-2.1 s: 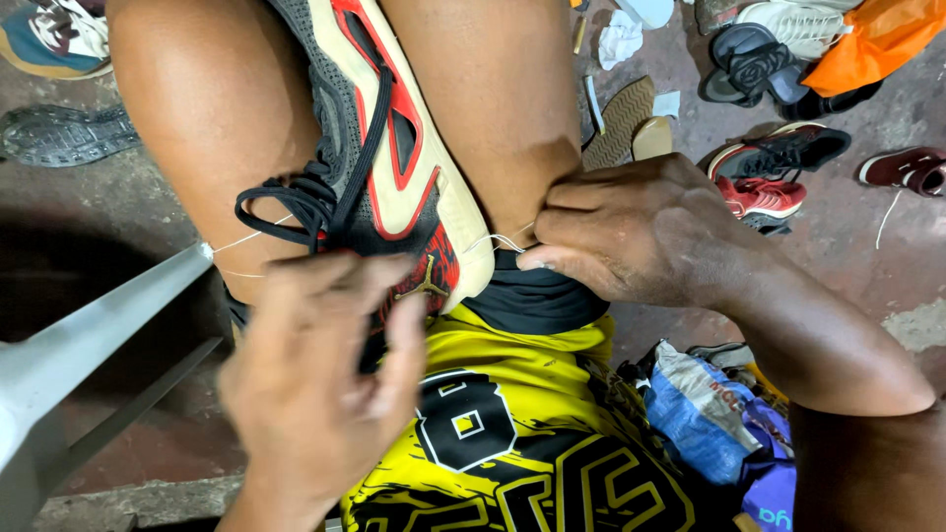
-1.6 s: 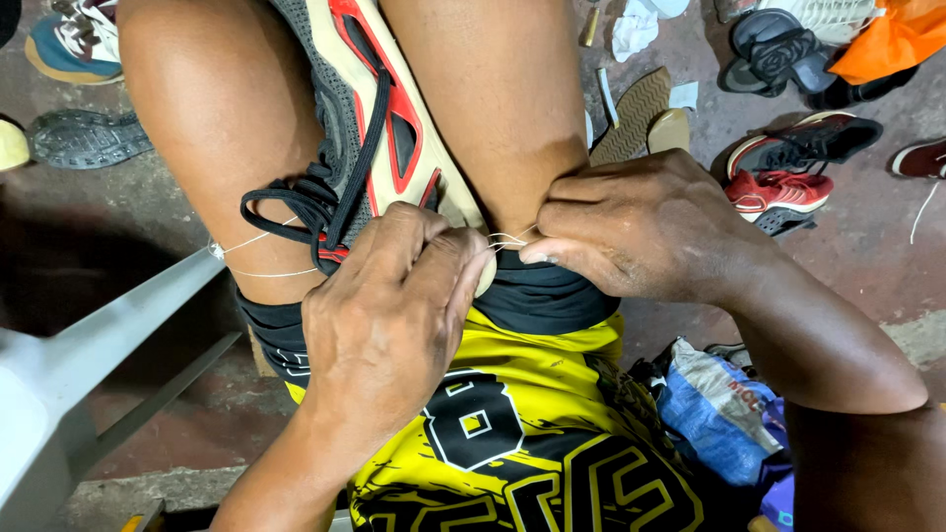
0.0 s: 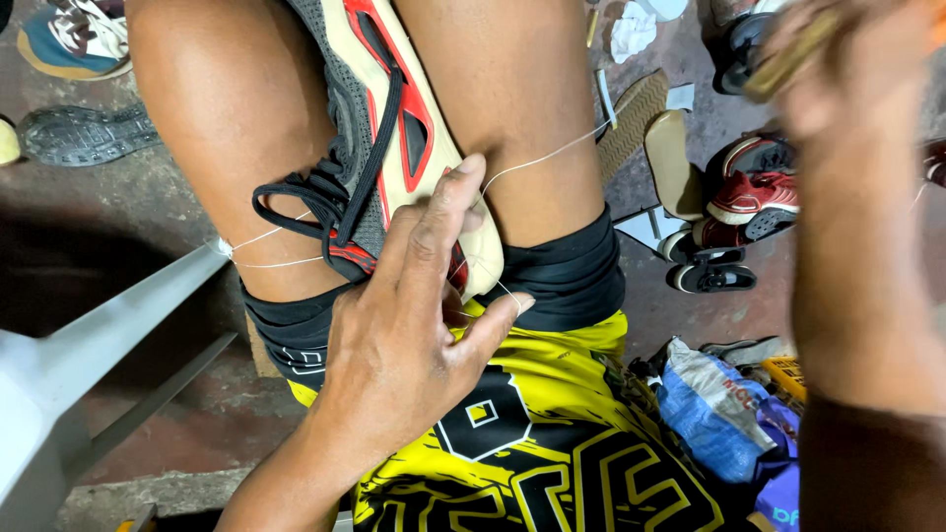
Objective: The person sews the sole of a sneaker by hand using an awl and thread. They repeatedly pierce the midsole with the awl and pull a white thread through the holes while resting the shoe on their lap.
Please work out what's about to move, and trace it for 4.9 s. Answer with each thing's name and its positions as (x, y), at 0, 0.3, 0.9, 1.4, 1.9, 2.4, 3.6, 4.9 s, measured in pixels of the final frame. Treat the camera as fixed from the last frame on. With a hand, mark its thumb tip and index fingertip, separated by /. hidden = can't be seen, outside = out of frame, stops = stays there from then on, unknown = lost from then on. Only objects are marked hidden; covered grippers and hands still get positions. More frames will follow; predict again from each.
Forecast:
black, red and cream sneaker: (384, 140) (406, 136) (396, 170) (403, 175) (421, 173) (400, 175) (408, 174) (412, 177)
wooden-handled awl: (791, 56) (676, 200) (588, 258) (532, 259) (538, 248) (561, 260) (576, 238) (602, 228)
white thread: (540, 157) (548, 167) (522, 252) (270, 246) (318, 290) (262, 245) stops
left hand: (520, 311)/(457, 160) (526, 298)/(448, 141) (338, 292)/(356, 275) (376, 272)/(337, 309) (246, 294)/(220, 309) (388, 271)/(392, 257) (374, 275)/(367, 277) (399, 273)/(416, 248)
right hand: outside (692, 160)/(660, 146) (564, 288)/(545, 203) (463, 302)/(478, 210) (469, 291)/(486, 206) (538, 308)/(528, 174) (528, 280)/(538, 214) (582, 222)/(567, 240)

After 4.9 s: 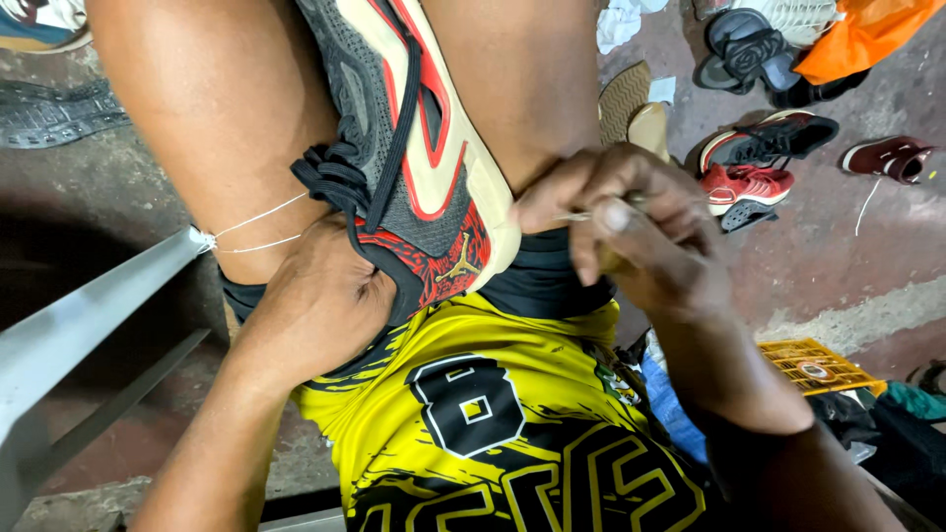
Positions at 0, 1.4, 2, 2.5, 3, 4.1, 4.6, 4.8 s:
black, red and cream sneaker: (414, 155) (393, 143) (399, 138) (402, 137) (391, 137) (392, 142) (409, 150) (397, 148)
wooden-handled awl: (628, 211) (630, 241) (539, 249) (508, 233) (469, 230) hidden hidden hidden
white thread: (259, 217) (250, 224) (260, 217) (257, 217) (256, 227) (254, 248) (309, 290) (233, 215)
left hand: (399, 258)/(417, 231) (427, 288)/(422, 253) (436, 273)/(432, 247) (451, 269)/(434, 252) (441, 263)/(430, 251) (339, 293)/(337, 284) (116, 359)/(122, 338) (409, 277)/(405, 248)
right hand: (609, 205)/(588, 223) (576, 230)/(563, 195) (557, 266)/(519, 225) (579, 304)/(525, 224) (522, 257)/(503, 228) (533, 247)/(508, 212) (544, 233)/(534, 196) (542, 232)/(518, 208)

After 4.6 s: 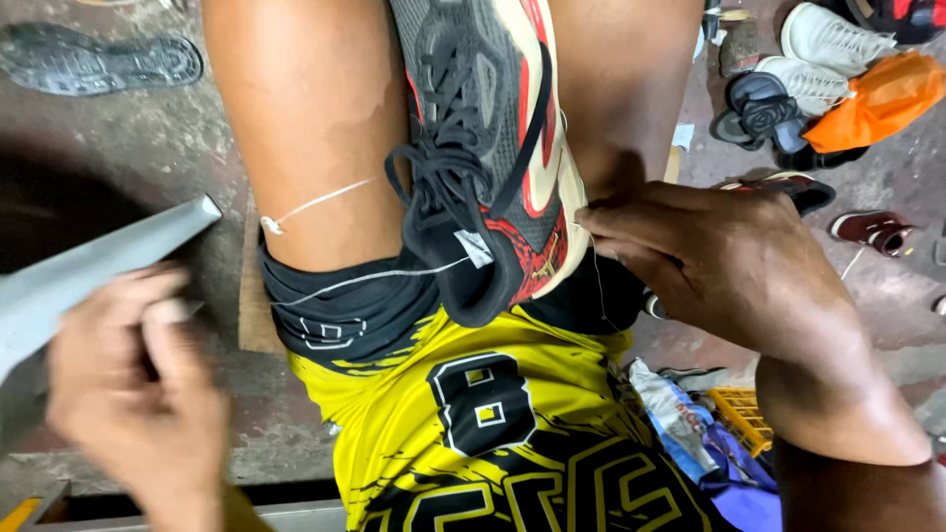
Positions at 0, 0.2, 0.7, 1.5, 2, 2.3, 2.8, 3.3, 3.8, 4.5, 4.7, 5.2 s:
black, red and cream sneaker: (488, 155) (486, 152) (485, 134) (470, 144) (471, 148) (475, 144) (480, 150) (472, 151) (470, 151) (470, 149) (471, 148) (484, 151)
wooden-handled awl: hidden hidden (580, 231) (576, 229) (574, 228) (592, 221) (612, 225) (608, 242) (611, 227) (563, 247) (561, 245) hidden
white thread: (362, 278) (317, 193) (430, 287) (327, 211) (322, 200) (332, 197) (332, 202) (334, 205) (326, 203) (329, 202) (331, 198) (342, 203)
left hand: (170, 321)/(179, 301) (475, 277)/(472, 249) (372, 262)/(397, 283) (439, 256)/(434, 237) (468, 244)/(469, 219) (479, 240)/(485, 219) (446, 254)/(467, 232) (465, 247)/(468, 229) (428, 255)/(453, 210) (491, 270)/(485, 244) (492, 270)/(488, 248) (511, 267)/(502, 237)
right hand: (607, 252)/(604, 216) (612, 251)/(593, 226) (597, 259)/(574, 221) (605, 260)/(589, 234) (579, 245)/(613, 221) (568, 248)/(662, 233) (597, 257)/(668, 226) (608, 261)/(598, 230) (613, 259)/(614, 215) (613, 278)/(573, 234) (607, 287)/(567, 231) (579, 279)/(553, 239)

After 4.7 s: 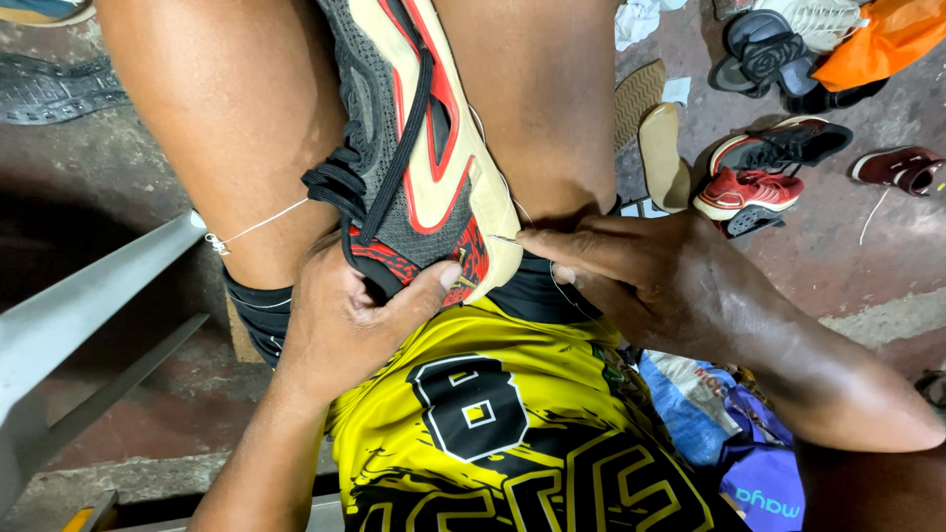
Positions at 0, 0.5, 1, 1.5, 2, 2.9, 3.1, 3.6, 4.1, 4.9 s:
black, red and cream sneaker: (411, 151) (420, 155) (428, 165) (424, 145) (415, 144) (425, 161) (424, 162) (411, 160) (414, 161) (415, 149)
wooden-handled awl: (520, 242) hidden hidden hidden hidden hidden hidden (524, 228) (545, 215) (556, 230)
white thread: (266, 222) (275, 227) (306, 302) (373, 291) (380, 313) (280, 219) (275, 218) (267, 221) (261, 220) (537, 235)
left hand: (449, 277)/(443, 253) (465, 274)/(452, 243) (171, 333)/(173, 320) (395, 289)/(338, 245) (285, 305)/(307, 338) (411, 266)/(419, 239) (423, 263)/(420, 238) (420, 257)/(428, 235) (386, 251)/(411, 224) (520, 280)/(506, 234)
right hand: (575, 282)/(524, 228) (540, 278)/(510, 238) (543, 249)/(546, 229) (547, 268)/(546, 248) (534, 260)/(537, 234) (534, 252)/(547, 235) (560, 273)/(533, 240) (502, 248)/(569, 239) (528, 231)/(620, 225) (540, 262)/(612, 236)

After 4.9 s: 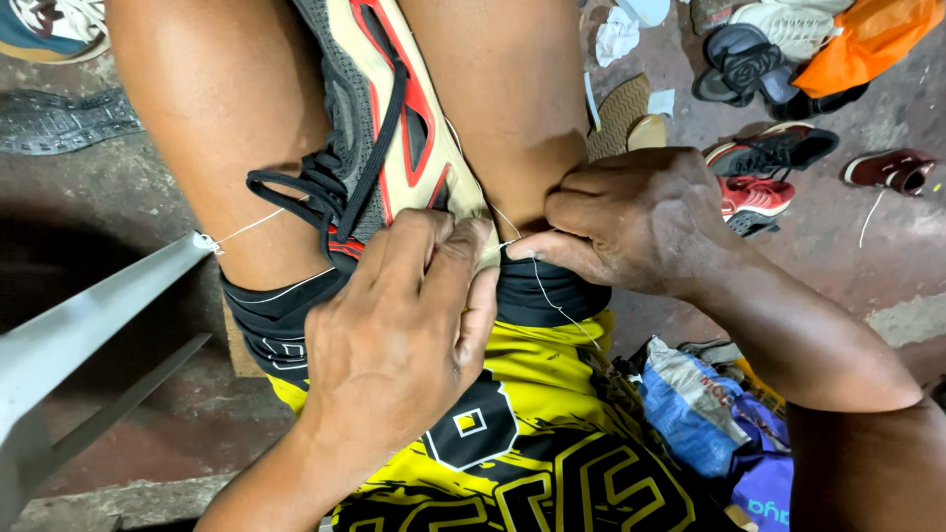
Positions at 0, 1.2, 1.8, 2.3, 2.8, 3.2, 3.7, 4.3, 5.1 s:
black, red and cream sneaker: (387, 148) (388, 158) (393, 152) (388, 158) (388, 155) (395, 140) (393, 146) (405, 153) (413, 159)
wooden-handled awl: (532, 226) (502, 242) (544, 269) (712, 210) (640, 272) (516, 303) (802, 89) (588, 248) (527, 292)
white thread: (510, 229) (442, 247) (499, 217) (510, 173) (521, 265) (283, 222) (532, 177) (526, 241) (284, 209)
left hand: (491, 270)/(476, 225) (385, 255)/(402, 261) (372, 265)/(409, 245) (396, 286)/(432, 261) (443, 288)/(467, 253) (505, 317)/(444, 288) (504, 319)/(449, 188) (377, 294)/(374, 263) (401, 293)/(378, 289)
right hand: (519, 257)/(586, 230) (488, 190)/(472, 177) (527, 266)/(553, 242) (678, 196)/(720, 84) (563, 279)/(562, 278) (481, 284)/(489, 278) (830, 22)/(775, 23) (565, 266)/(532, 196) (452, 327)/(483, 243)

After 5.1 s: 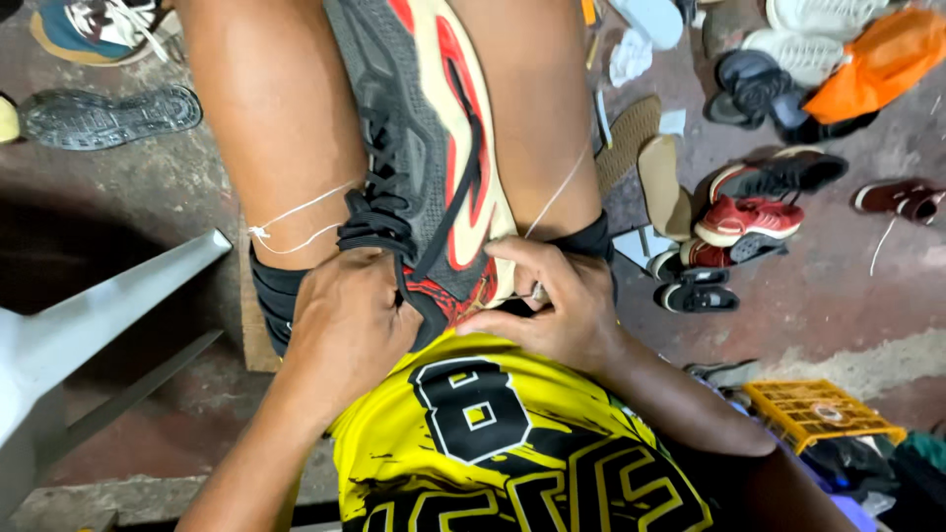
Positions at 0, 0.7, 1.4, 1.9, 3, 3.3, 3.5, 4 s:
black, red and cream sneaker: (429, 163) (456, 166) (457, 171) (440, 180) (431, 180) stops
wooden-handled awl: (535, 293) (554, 275) (556, 271) (537, 275) (539, 265) (588, 278) (590, 272) (611, 238)
white thread: (303, 207) (303, 213) (352, 295) (366, 275) (304, 202) (295, 202) (301, 202) (546, 246)
left hand: (412, 292)/(390, 288) (377, 285)/(354, 309) (312, 300)/(312, 307) (314, 297)/(261, 337) (414, 287)/(417, 281) (416, 279)/(412, 275) (420, 272)/(415, 273) (407, 291)/(402, 257)
right hand: (461, 326)/(494, 244) (482, 311)/(515, 232) (484, 308)/(520, 230) (465, 303)/(499, 233) (477, 299)/(494, 232) (547, 327)/(554, 200) (538, 309)/(539, 202) (571, 241)/(573, 251)

